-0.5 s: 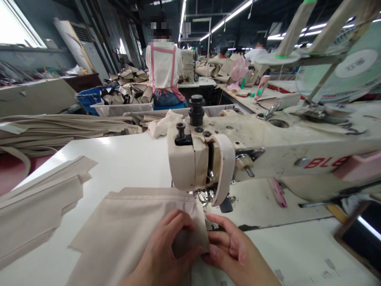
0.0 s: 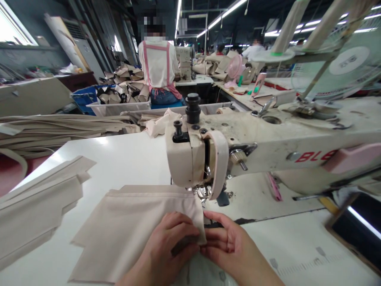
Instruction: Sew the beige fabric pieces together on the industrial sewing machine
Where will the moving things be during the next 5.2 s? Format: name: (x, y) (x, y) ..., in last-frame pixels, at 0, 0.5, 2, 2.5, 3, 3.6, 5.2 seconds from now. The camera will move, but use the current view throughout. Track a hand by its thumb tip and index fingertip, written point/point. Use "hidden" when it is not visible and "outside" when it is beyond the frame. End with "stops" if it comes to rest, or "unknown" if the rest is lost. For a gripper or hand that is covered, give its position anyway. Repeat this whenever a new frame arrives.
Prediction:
layered beige fabric piece: (136, 229) (136, 224) (135, 225) (136, 201) (140, 245) (161, 226) (165, 215)
left hand: (195, 244)/(200, 238) (191, 241)/(198, 237) (184, 214)/(192, 208) unknown
right hand: (201, 254)/(202, 217) (195, 249)/(201, 211) (203, 246)/(193, 249) (203, 221)/(192, 215) (213, 223)/(202, 205) (198, 220)/(195, 218) (204, 250)/(199, 235)

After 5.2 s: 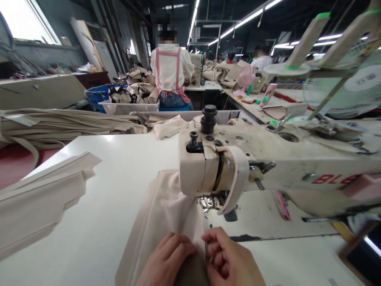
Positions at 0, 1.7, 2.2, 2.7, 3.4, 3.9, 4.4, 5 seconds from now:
layered beige fabric piece: (167, 222) (165, 190) (163, 186) (148, 212) stops
left hand: outside/(201, 259) (189, 222)/(203, 220) (185, 220)/(183, 221) (193, 242)/(187, 235) (186, 226)/(188, 241) (199, 255)/(192, 252) (196, 251)/(205, 232) (196, 221)/(204, 218)
right hand: (205, 266)/(200, 248) (218, 235)/(197, 223) (224, 250)/(212, 221) (212, 243)/(199, 224) (194, 244)/(190, 228) (198, 246)/(189, 227) (197, 229)/(193, 235) (200, 225)/(195, 228)

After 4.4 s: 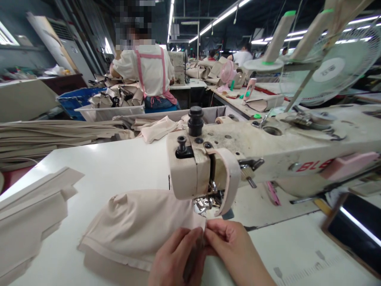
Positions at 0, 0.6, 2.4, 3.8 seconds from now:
layered beige fabric piece: (143, 226) (143, 226) (138, 223) (137, 215)
left hand: (198, 252)/(204, 232) (195, 223)/(202, 218) unknown
right hand: (196, 231)/(192, 238) (199, 226)/(194, 229) (213, 238)/(199, 224) (216, 237)/(196, 222)

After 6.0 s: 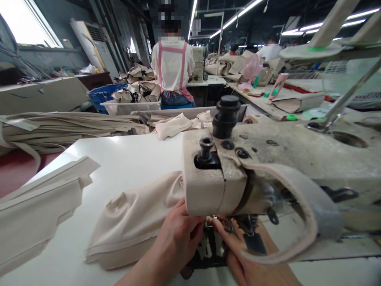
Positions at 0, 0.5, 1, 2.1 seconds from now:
layered beige fabric piece: (142, 218) (144, 211) (141, 210) (135, 279)
right hand: (237, 246)/(212, 232) (239, 245)/(220, 235) (241, 245)/(218, 228) outside/(185, 256)

